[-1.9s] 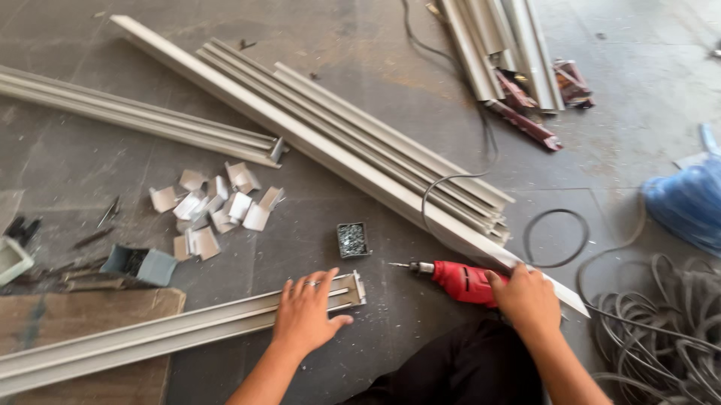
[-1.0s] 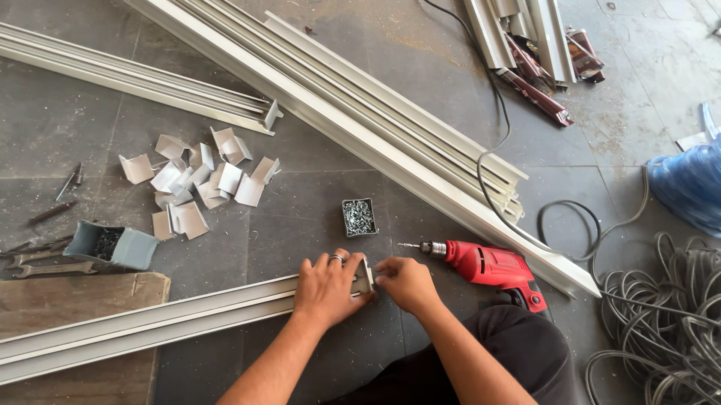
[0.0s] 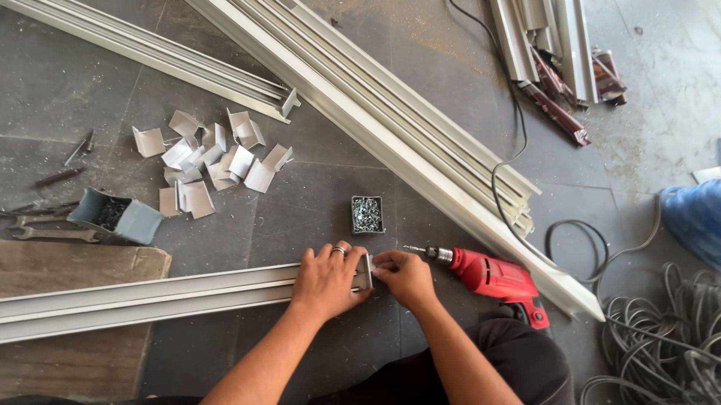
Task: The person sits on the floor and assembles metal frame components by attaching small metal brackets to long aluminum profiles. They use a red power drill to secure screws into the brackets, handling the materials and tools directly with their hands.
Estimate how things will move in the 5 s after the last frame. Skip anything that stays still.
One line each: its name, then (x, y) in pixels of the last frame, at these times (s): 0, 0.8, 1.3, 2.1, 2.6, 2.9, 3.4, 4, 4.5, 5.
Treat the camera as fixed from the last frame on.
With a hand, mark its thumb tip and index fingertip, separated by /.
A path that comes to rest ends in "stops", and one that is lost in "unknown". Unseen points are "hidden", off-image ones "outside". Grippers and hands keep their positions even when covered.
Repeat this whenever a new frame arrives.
red power drill: (496, 278) (496, 278) (496, 278) (664, 284) (549, 294) (454, 288) (413, 277) (402, 290) stops
long grooved aluminum profile: (175, 297) (173, 301) (182, 297) (199, 296) (174, 304) (174, 308) (180, 308) (186, 320) (188, 324) (194, 316)
small metal angle bracket: (364, 272) (366, 272) (368, 270) (371, 272) (372, 274) (375, 275) (376, 275) (381, 276) stops
left hand: (366, 291)/(356, 250) (368, 291)/(352, 250) (376, 288)/(360, 245) (380, 290)/(362, 249) (380, 296)/(366, 252) (382, 296)/(366, 253) (384, 295)/(368, 254) (385, 299)/(374, 249) (386, 301)/(373, 249) (389, 296)/(376, 253)
right hand: (377, 273)/(378, 260) (380, 281)/(369, 264) (472, 263)/(462, 242) (716, 310)/(636, 300) (584, 326)/(560, 274) (469, 316)/(440, 257) (420, 300)/(411, 253) (436, 330)/(399, 264) (440, 321)/(395, 275) (447, 326)/(388, 276)

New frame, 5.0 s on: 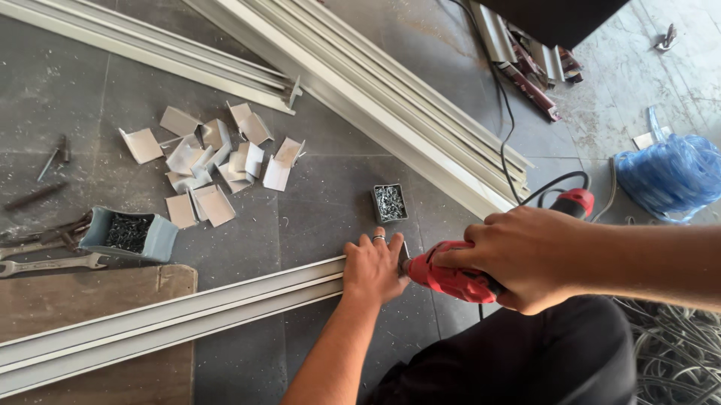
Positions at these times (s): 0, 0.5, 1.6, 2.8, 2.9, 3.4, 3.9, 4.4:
red power drill: (460, 273) (527, 257) (518, 246) (518, 247) (517, 247) (536, 251) (501, 238) (473, 228)
long grooved aluminum profile: (197, 315) (193, 309) (186, 281) (186, 281) (186, 281) (186, 281) (168, 301) (176, 294)
small screw: hidden hidden hidden (399, 181) (399, 183) (418, 197) hidden hidden
left hand: (406, 277)/(390, 236) (399, 284)/(384, 226) (386, 196)/(386, 194) (396, 175)/(400, 180) (399, 178)/(399, 181) (410, 242)/(389, 183) (373, 283)/(390, 227) (373, 280)/(390, 223)
right hand: (504, 302)/(436, 259) (526, 277)/(527, 249) (551, 240)/(507, 234) (550, 241)/(506, 236) (550, 243)/(507, 235) (581, 259)/(539, 245) (509, 259)/(487, 216) (476, 251)/(456, 214)

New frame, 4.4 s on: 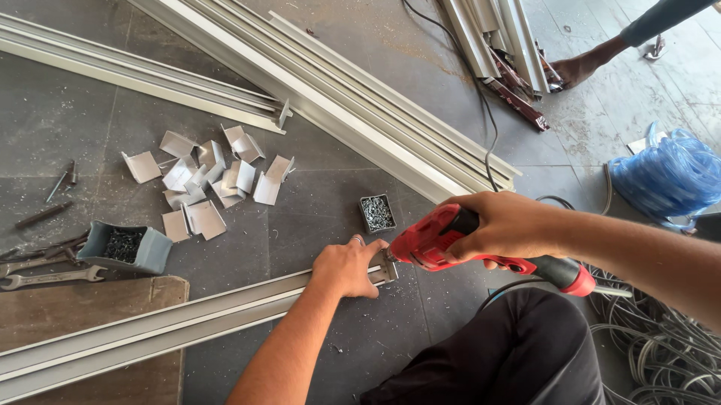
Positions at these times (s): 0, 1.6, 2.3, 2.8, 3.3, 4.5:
red power drill: (445, 240) (465, 270) (537, 386) hidden hidden (554, 355)
long grooved aluminum profile: (191, 323) (182, 331) (83, 377) (101, 369) (69, 355) (148, 350)
small metal angle bracket: (388, 267) (389, 262) (378, 276) (384, 298) (384, 281) hidden
left hand: (370, 297)/(383, 242) (376, 294)/(385, 239) (266, 301)/(225, 271) (128, 332)/(65, 404) (110, 304)/(43, 387) (108, 336)/(147, 271)
right hand: (447, 260)/(431, 228) (511, 293)/(452, 249) (569, 345)/(587, 284) unknown

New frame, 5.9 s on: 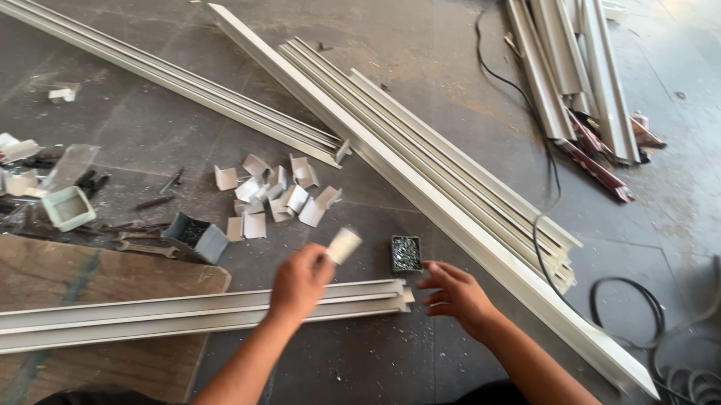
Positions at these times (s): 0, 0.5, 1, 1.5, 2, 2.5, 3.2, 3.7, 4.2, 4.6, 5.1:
long grooved aluminum profile: (203, 314) (224, 315) (233, 313) (235, 313) (238, 315) (247, 312) (258, 309) stops
small metal angle bracket: (344, 245) (429, 284) (414, 290) (413, 292) (405, 294) (403, 300) stops
left hand: (328, 260)/(324, 258) (363, 320)/(361, 267) (362, 321)/(357, 275) (362, 324)/(360, 278) (361, 325)/(359, 279) (406, 322)/(391, 272) (399, 320)/(388, 276) (404, 320)/(389, 277) (405, 321)/(389, 276) (408, 327)/(396, 277) (407, 327)/(387, 274)
right hand: (429, 271)/(421, 267) (435, 280)/(434, 278) (420, 300)/(428, 299) (422, 283)/(428, 280) (414, 284)/(409, 278) (416, 301)/(402, 275) (421, 305)/(416, 293) (416, 308)/(405, 288) (413, 311)/(404, 291) (414, 305)/(406, 290) (413, 311)/(405, 291)

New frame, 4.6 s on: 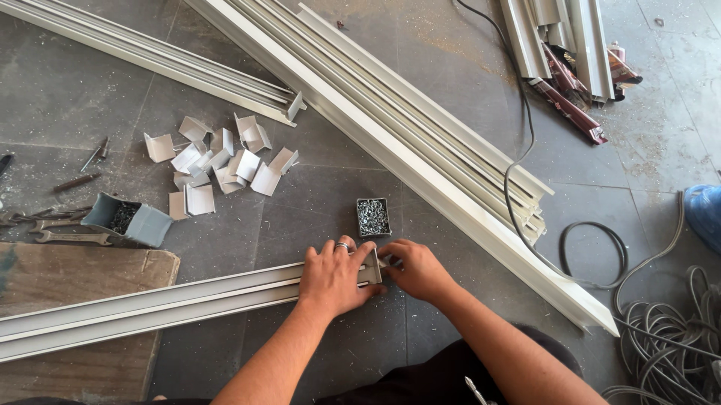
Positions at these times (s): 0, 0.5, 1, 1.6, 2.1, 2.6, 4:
long grooved aluminum profile: (186, 303) (186, 303) (188, 305) (186, 311) (186, 311) (205, 311) (245, 309)
small screw: hidden hidden hidden hidden (388, 213) (438, 210) (531, 398)
right hand: (388, 270)/(380, 254) (387, 276)/(379, 255) (384, 274)/(378, 265) (395, 231)/(392, 218) (386, 219)/(385, 209) (447, 212)/(439, 208) (536, 400)/(518, 391)

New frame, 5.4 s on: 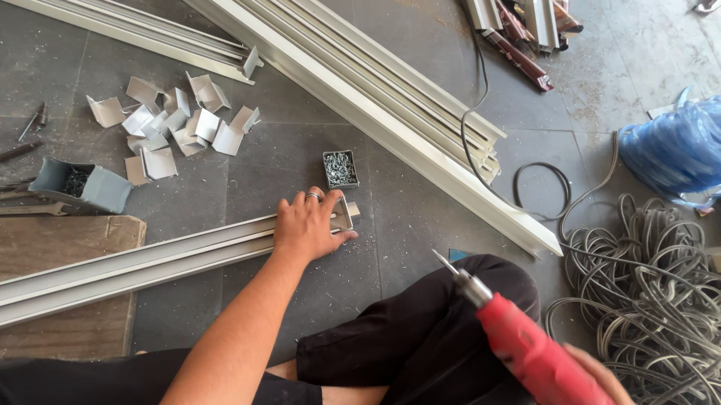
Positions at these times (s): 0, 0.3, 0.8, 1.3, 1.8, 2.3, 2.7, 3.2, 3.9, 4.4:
red power drill: (535, 354) (513, 282) (381, 192) (367, 185) (359, 186) (348, 189) (347, 188) (356, 189) (437, 218) (483, 204)
long grooved aluminum profile: (169, 258) (155, 257) (150, 264) (155, 258) (151, 262) (155, 263) (156, 260) (154, 257) (164, 246) (164, 236)
small metal angle bracket: (342, 215) (345, 214) (347, 211) (348, 211) (353, 211) (354, 211) (354, 210) (357, 211) (356, 208) (350, 203)
small screw: (437, 254) (382, 228) hidden hidden hidden hidden hidden hidden hidden hidden
left hand: (355, 238)/(335, 190) (356, 234)/(339, 190) (355, 230)/(338, 190) (356, 229)/(339, 190) (361, 230)/(347, 188) (359, 231)/(345, 190) (359, 227)/(346, 189) (363, 231)/(351, 185) (355, 227)/(341, 171) (361, 204)/(340, 169)
right hand: (553, 368)/(554, 328) (545, 316)/(536, 261) (389, 223)/(388, 177) (388, 221)/(376, 171) (413, 225)/(376, 181) (407, 225)/(359, 190) (410, 221)/(354, 193) (407, 208)/(362, 194) (431, 225)/(428, 204) (506, 207)/(468, 198)

